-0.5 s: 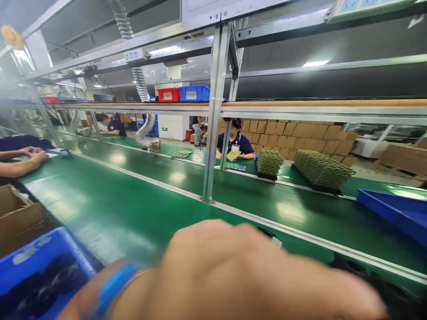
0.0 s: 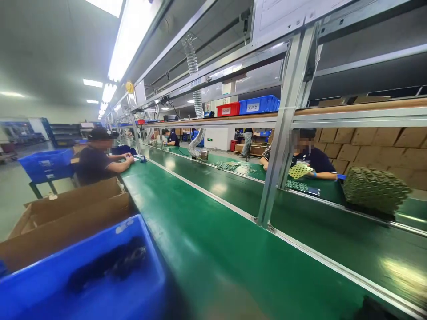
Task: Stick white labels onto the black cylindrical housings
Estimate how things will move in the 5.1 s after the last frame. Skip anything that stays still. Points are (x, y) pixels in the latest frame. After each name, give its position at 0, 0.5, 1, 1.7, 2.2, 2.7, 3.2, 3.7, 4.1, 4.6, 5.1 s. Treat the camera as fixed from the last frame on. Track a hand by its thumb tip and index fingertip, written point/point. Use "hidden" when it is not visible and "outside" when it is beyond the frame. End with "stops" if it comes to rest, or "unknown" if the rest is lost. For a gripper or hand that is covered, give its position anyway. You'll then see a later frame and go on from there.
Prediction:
black cylindrical housing: hidden hidden (314, 312) (303, 307) (306, 307) (310, 311) (310, 312) stops
small white label: hidden hidden outside (380, 307) (357, 304) (347, 300) (344, 299) (345, 298) (342, 296) stops

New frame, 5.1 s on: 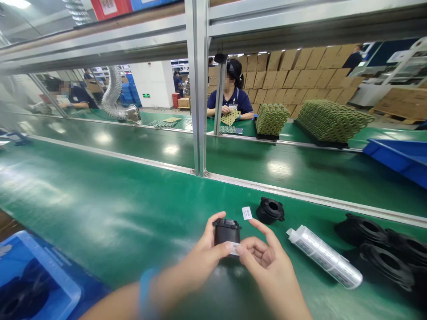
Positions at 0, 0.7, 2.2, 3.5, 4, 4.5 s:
black cylindrical housing: (227, 236) (219, 233) (229, 231) (248, 181) (258, 173) (280, 154)
small white label: (234, 249) (218, 240) (229, 234) (251, 187) (262, 174) (290, 158)
small white label: (247, 212) (256, 210) (254, 203) (326, 205) (291, 207) (271, 216)
left hand: (231, 245)/(224, 216) (213, 218)/(220, 214) (223, 229)/(230, 215) (255, 180)/(245, 172) (258, 170)/(257, 166) (287, 151)/(277, 148)
right hand: (238, 239)/(248, 220) (252, 235)/(256, 220) (241, 244)/(255, 213) (311, 226)/(321, 212) outside outside

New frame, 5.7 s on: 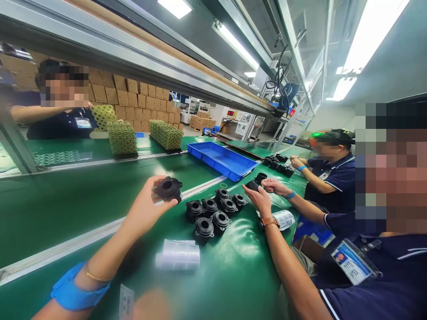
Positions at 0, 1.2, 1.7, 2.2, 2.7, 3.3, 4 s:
black cylindrical housing: (168, 189) (209, 195) stops
black cylindrical housing: (127, 255) (127, 255) (127, 255) (127, 255) outside outside outside
small white label: (127, 301) hidden hidden (177, 221) (149, 230) (82, 274) (101, 261)
left hand: (177, 199)/(167, 179) (212, 205)/(210, 189) (198, 205)/(188, 183) (129, 283)/(108, 241) (60, 292)/(101, 292) outside outside
right hand: (263, 186)/(254, 185) (267, 189)/(256, 188) (265, 190)/(264, 181) (163, 263)/(175, 235) (129, 298)/(148, 244) outside/(93, 280) outside/(117, 256)

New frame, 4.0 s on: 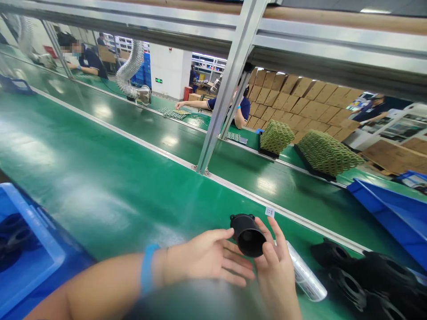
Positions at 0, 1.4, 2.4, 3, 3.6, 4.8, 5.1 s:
black cylindrical housing: (248, 236) (234, 239) (230, 230) (229, 234) (233, 236) stops
small white label: (270, 212) (264, 210) (248, 238) (245, 238) (241, 243) (236, 246) (236, 246)
left hand: (232, 227)/(249, 253) (230, 226)/(237, 230) (230, 224)/(228, 215) (229, 223)/(229, 219) stops
right hand: (266, 237)/(268, 218) (256, 244)/(265, 219) (253, 238)/(250, 247) (249, 238)/(246, 246) (246, 241)/(244, 253) (243, 245)/(243, 259) (243, 244)/(243, 258)

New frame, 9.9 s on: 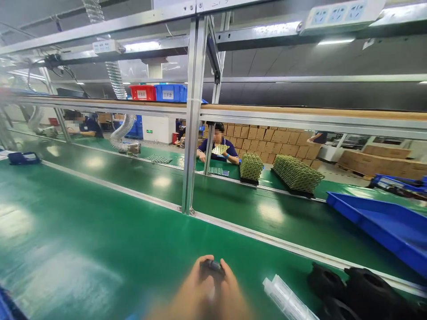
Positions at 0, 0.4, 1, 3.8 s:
small white label: hidden (211, 288) (216, 297) (217, 297)
left hand: (212, 275)/(215, 258) (203, 264)/(214, 258) (211, 279)/(217, 257) (209, 278)/(215, 261)

